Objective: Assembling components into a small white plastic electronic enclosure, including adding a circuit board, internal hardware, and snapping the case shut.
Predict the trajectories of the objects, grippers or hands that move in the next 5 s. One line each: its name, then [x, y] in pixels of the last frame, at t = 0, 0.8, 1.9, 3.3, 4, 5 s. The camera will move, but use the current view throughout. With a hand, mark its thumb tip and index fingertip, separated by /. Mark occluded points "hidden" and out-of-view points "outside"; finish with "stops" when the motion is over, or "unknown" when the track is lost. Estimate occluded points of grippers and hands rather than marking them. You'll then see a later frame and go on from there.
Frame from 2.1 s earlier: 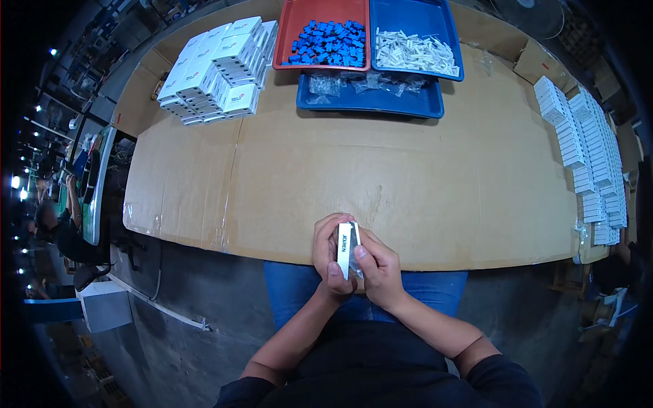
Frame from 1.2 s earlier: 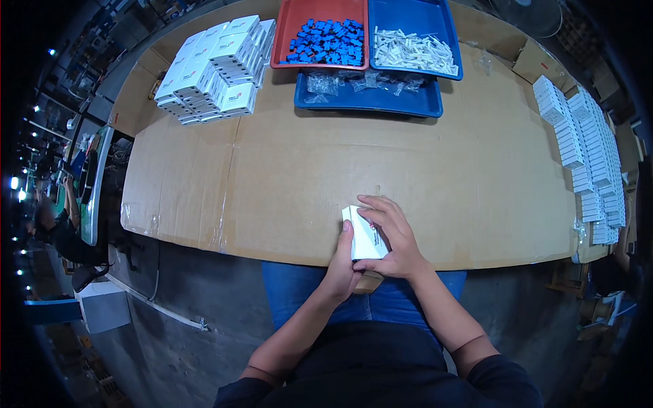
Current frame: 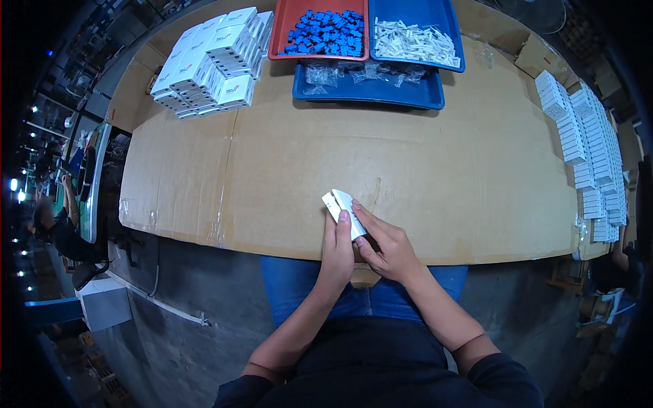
white plastic enclosure base: [334, 207] [326, 204] [329, 211] [337, 234] [340, 219] [364, 213]
white square enclosure lid: [349, 212] [338, 210] [341, 220] [345, 231] [351, 217] [375, 213]
left hand: [338, 212]/[349, 204] [318, 202]/[341, 206] [317, 226]/[322, 184] [337, 254]/[330, 203] [346, 248]/[323, 189] [347, 216]/[364, 204]
right hand: [357, 240]/[356, 207] [352, 231]/[345, 209] [340, 248]/[342, 213] [342, 241]/[342, 210] [362, 219]/[351, 204] [383, 231]/[372, 195]

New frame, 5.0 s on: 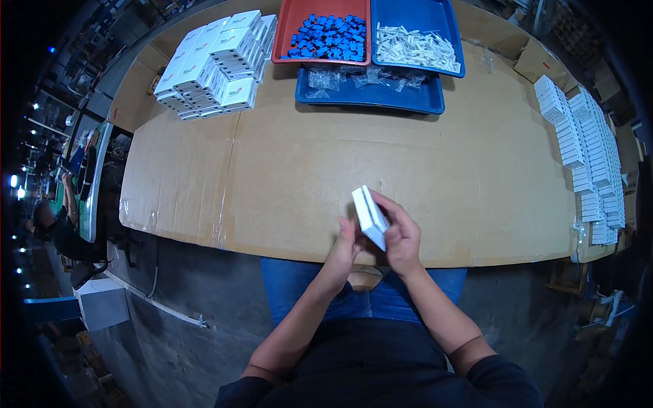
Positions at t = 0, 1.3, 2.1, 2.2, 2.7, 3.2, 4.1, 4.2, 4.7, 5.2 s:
white plastic enclosure base: [364, 215] [348, 207] [357, 222] [362, 215] [357, 234] [351, 272] [399, 248] [394, 244] [370, 229] [356, 227]
white square enclosure lid: [375, 215] [361, 211] [391, 240] [398, 243] [391, 345] outside [436, 347] [432, 323] [411, 263] [371, 232]
left hand: [348, 218]/[365, 207] [350, 205]/[353, 197] [353, 211]/[352, 192] [372, 234]/[347, 182] [357, 239]/[348, 187] [345, 266]/[350, 207] [410, 269]/[390, 190] [405, 262]/[387, 190] [357, 249]/[366, 184] [338, 192]/[376, 192]
right hand: [384, 232]/[373, 197] [364, 233]/[362, 212] [388, 214]/[378, 206] [388, 216]/[376, 205] [363, 261]/[370, 220] [367, 276]/[371, 241] [398, 235]/[399, 203] [389, 235]/[393, 202] [377, 223]/[373, 194] [359, 256]/[365, 195]

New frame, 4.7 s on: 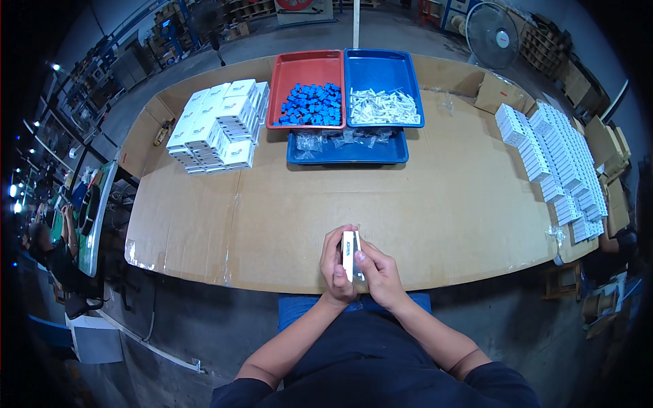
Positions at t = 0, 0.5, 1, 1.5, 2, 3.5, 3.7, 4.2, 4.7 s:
white plastic enclosure base: [348, 254] [340, 258] [333, 254] [333, 226] [322, 243] [324, 217] stops
white square enclosure lid: [358, 247] [352, 257] [348, 255] [375, 209] [378, 242] [370, 208] stops
small clear plastic bag: hidden hidden hidden hidden hidden [327, 204] [341, 204] [322, 218] [323, 222]
left hand: [340, 271]/[345, 224] [324, 234]/[356, 232] [322, 230]/[353, 234] [307, 218]/[332, 211] [328, 266]/[311, 232] [315, 198]/[318, 194] [309, 201]/[312, 199] [307, 205]/[308, 206] [307, 207]/[312, 210]
right hand: [356, 254]/[352, 232] [345, 283]/[344, 233] [338, 274]/[337, 234] [378, 210]/[383, 195] [371, 262]/[377, 250] [332, 200]/[334, 199] [345, 204]/[346, 201] [336, 211]/[335, 203] [332, 217]/[329, 218]

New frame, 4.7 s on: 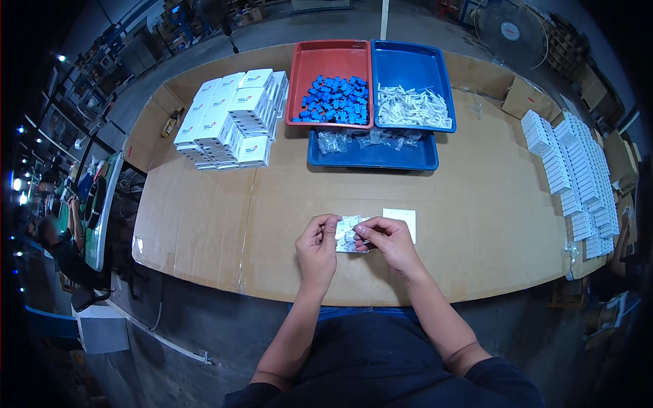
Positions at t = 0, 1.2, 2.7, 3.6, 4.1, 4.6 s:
small clear plastic bag: [349, 234] [355, 239] [357, 242] [372, 262] [365, 268] [365, 267]
left hand: [332, 218]/[337, 220] [352, 233]/[353, 232] [367, 256]/[360, 229] [369, 258]/[378, 256] [360, 249]/[381, 253] [360, 248]/[381, 256]
right hand: [359, 229]/[355, 229] [358, 241]/[362, 239] [365, 238]/[361, 236] [371, 249]/[366, 263] [396, 171]/[393, 172] [419, 95]/[416, 94]

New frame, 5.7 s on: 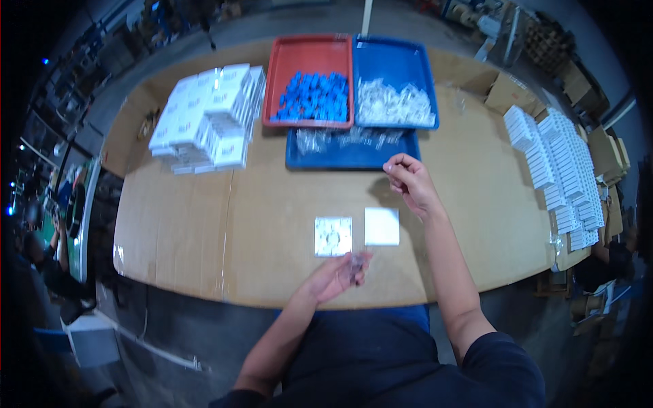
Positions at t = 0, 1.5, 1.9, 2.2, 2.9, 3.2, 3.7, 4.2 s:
small white plastic wall plug: hidden hidden hidden hidden [381, 64] [413, 66] [377, 226] [364, 250]
right hand: [387, 164]/[390, 164] [354, 256]/[352, 264] [381, 171]/[377, 170] [388, 93]/[383, 88] [386, 69]/[386, 69] [418, 73]/[410, 70] [385, 225]/[381, 218] [374, 253]/[371, 248]

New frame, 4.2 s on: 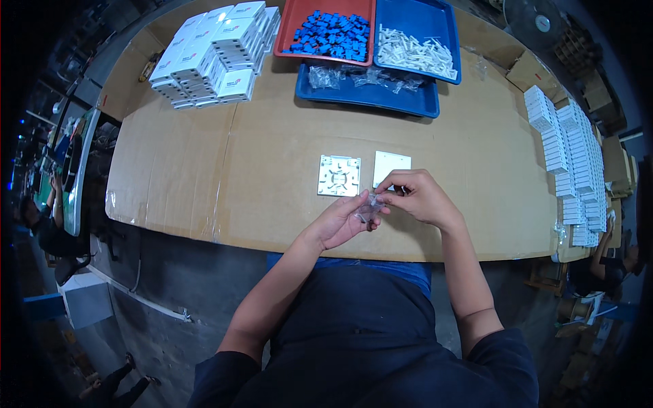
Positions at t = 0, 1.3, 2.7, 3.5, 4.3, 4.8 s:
small white plastic wall plug: [373, 194] hidden [365, 218] stops
right hand: [384, 198]/[381, 192] [374, 197]/[366, 202] [406, 41]/[400, 40] [409, 44]/[409, 45] [409, 146]/[405, 136] [388, 199]/[385, 193]

